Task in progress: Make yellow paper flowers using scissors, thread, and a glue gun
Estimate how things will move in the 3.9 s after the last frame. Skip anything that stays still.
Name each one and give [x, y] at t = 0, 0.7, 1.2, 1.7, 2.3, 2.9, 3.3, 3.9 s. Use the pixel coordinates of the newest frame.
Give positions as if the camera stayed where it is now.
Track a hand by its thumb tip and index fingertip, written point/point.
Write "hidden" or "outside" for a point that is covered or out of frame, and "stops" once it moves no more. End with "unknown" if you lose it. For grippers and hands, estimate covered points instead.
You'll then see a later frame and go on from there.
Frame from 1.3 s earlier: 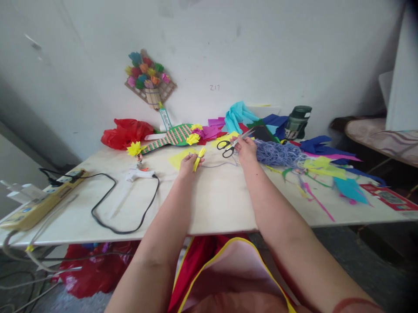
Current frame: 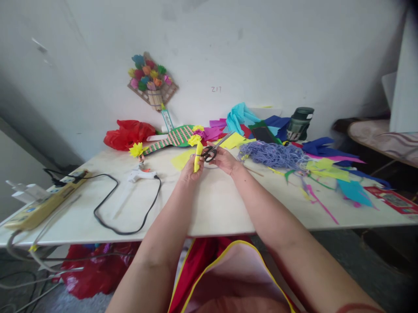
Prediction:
black-handled scissors: [206, 155] [217, 148] [212, 160] [212, 161] [215, 164] [211, 163] [209, 162] [207, 161]
left hand: [197, 153]/[201, 150] [194, 153]/[195, 153] [194, 154]/[194, 153] [192, 154]/[194, 154] [191, 154]/[193, 154] [193, 152]/[194, 154] [194, 153]/[195, 155] [197, 151]/[198, 155]
right hand: [211, 155]/[207, 144] [216, 145]/[211, 146] [210, 154]/[206, 162] [210, 157]/[208, 165] [213, 159]/[211, 170] [209, 158]/[207, 169] [207, 155]/[204, 167] [205, 155]/[204, 166]

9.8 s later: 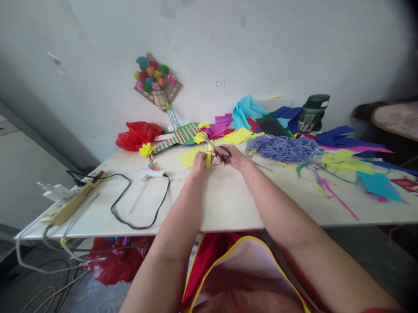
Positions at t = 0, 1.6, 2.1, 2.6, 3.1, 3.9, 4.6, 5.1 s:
folded yellow paper flower: [209, 157] [214, 163] [213, 153] [211, 154] [215, 163] [217, 155] [212, 153] [212, 154]
black-handled scissors: [217, 150] [227, 147] stops
purple thread strand: hidden hidden [219, 164] [221, 163] [233, 158] [249, 151] [247, 152] hidden
left hand: [206, 153]/[205, 156] [216, 155]/[213, 157] [210, 150]/[210, 153] [211, 151]/[211, 158] [217, 157]/[222, 162] [217, 156]/[216, 156] [211, 154]/[210, 151] [212, 155]/[211, 151]
right hand: [215, 147]/[216, 154] [216, 154]/[214, 156] [221, 153]/[221, 154] [220, 149]/[222, 150] unknown

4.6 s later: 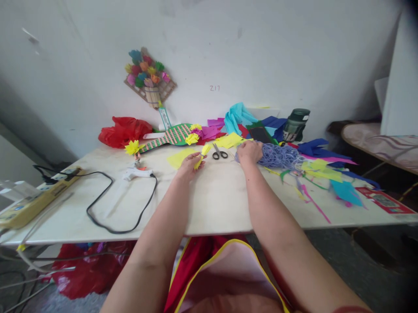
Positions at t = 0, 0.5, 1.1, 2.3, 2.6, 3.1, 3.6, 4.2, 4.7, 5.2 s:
left hand: [202, 156]/[201, 153] [202, 158]/[202, 153] [208, 158]/[208, 157] [203, 155]/[202, 153] [209, 160]/[207, 159] [209, 162]/[206, 161] [208, 163]/[207, 161] [207, 162]/[206, 159] [208, 162]/[208, 160] [207, 162]/[207, 163]
right hand: [245, 146]/[243, 146] [236, 144]/[234, 144] [212, 152]/[211, 153] [208, 154]/[207, 154] [212, 154]/[208, 149] [212, 157]/[207, 154] [211, 158]/[208, 156] stops

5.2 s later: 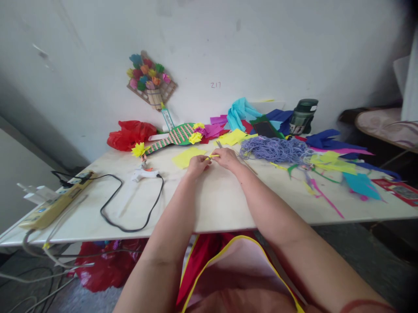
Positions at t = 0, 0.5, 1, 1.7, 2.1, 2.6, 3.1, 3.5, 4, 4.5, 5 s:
folded yellow paper flower: [210, 158] [209, 157] [210, 154] [208, 155] [209, 154] [207, 155] [205, 155] [205, 155] [207, 154] [208, 152] [207, 151]
left hand: [211, 160]/[211, 161] [210, 158]/[211, 159] [210, 155]/[210, 155] [208, 154]/[210, 153] [209, 155]/[208, 151] [209, 155]/[207, 152] [206, 154]/[203, 150] [208, 154]/[203, 150] [212, 158]/[207, 151] stops
right hand: [213, 157]/[212, 156] [211, 156]/[211, 156] [211, 154]/[211, 153] [212, 151]/[211, 151] [213, 152]/[210, 150] [213, 152]/[210, 145] [210, 157]/[209, 153] [210, 159]/[209, 157] [212, 158]/[209, 157] [212, 157]/[209, 157] [212, 154]/[209, 151]

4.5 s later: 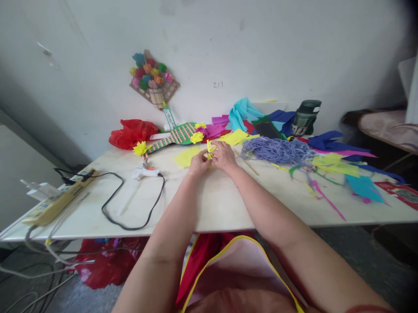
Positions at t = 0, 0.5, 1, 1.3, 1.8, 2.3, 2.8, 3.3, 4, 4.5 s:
left hand: [210, 162]/[210, 151] [207, 160]/[208, 150] [209, 160]/[211, 151] [209, 161]/[211, 152] [208, 161]/[211, 152] [208, 162]/[212, 153] [210, 158]/[208, 154] [208, 156]/[209, 155] [207, 153]/[205, 155] [204, 154]/[207, 156]
right hand: [214, 156]/[211, 157] [213, 153]/[210, 150] [212, 156]/[212, 152] [213, 156]/[212, 155] [212, 155]/[213, 154] [213, 156]/[214, 157] [213, 155]/[214, 155] [212, 155]/[213, 154] [212, 153]/[215, 155] [219, 142]/[217, 149]

